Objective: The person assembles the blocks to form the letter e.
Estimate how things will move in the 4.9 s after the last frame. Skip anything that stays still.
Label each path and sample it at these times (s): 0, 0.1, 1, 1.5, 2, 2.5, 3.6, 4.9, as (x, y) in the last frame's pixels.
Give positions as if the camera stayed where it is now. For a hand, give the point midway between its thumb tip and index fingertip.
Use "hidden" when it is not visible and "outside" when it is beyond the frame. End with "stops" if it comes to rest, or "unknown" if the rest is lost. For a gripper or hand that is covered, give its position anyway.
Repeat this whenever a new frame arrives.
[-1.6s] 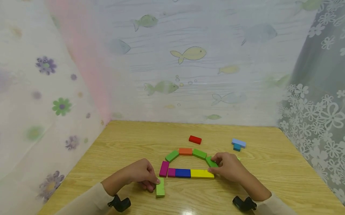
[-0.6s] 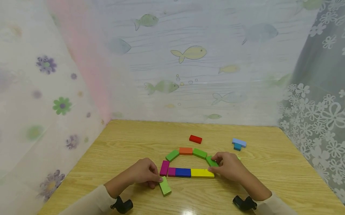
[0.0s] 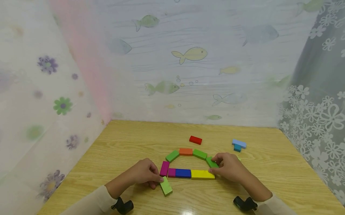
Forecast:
right hand: (208, 166) (208, 166) (208, 167) (208, 166) (209, 163) (207, 152) (199, 140) (200, 143)

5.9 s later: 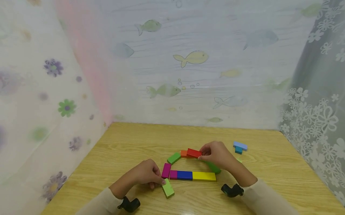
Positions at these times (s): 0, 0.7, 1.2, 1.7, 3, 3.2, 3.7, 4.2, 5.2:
red block: (195, 153) (191, 173) (189, 189) (186, 198) (181, 200) stops
right hand: (198, 156) (195, 176) (193, 191) (190, 201) (185, 207) (185, 207) (185, 206) (190, 191) (223, 142)

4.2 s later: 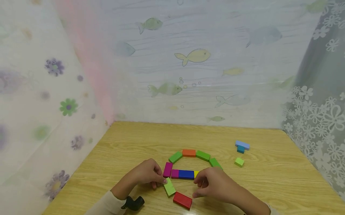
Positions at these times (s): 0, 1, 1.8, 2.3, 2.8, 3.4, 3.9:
right hand: (192, 190) (225, 142) (243, 143) (246, 146) (246, 148) (246, 146) (247, 143)

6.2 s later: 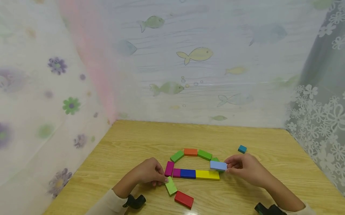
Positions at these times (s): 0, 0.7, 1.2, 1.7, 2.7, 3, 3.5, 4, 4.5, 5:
light blue block: (218, 166) (214, 175) (211, 186) (210, 195) (205, 203) (204, 204) stops
right hand: (223, 167) (219, 176) (217, 184) (216, 192) (211, 203) (210, 204) (209, 204) (209, 206) (209, 206) (212, 189)

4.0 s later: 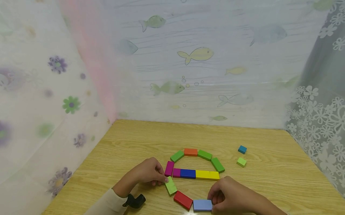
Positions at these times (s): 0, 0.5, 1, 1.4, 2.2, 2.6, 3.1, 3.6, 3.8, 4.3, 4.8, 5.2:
small lime green block: (241, 162) (241, 162) (241, 162) (241, 162) (241, 162) (241, 162) (240, 162) (236, 165) (235, 167) (231, 172) (227, 179) (224, 184)
right hand: (209, 206) (209, 206) (212, 189) (224, 166) (237, 163) (237, 162) (237, 162) (233, 166) (231, 168) (227, 174) (224, 181) (221, 185)

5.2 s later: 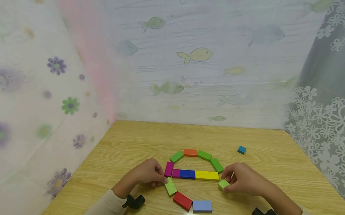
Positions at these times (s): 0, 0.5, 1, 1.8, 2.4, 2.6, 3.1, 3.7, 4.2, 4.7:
small lime green block: (224, 185) (220, 192) (218, 197) (216, 200) stops
right hand: (221, 186) (218, 192) (216, 198) (215, 200) (214, 201) (215, 201) (214, 200) (216, 192) (224, 163) (236, 148)

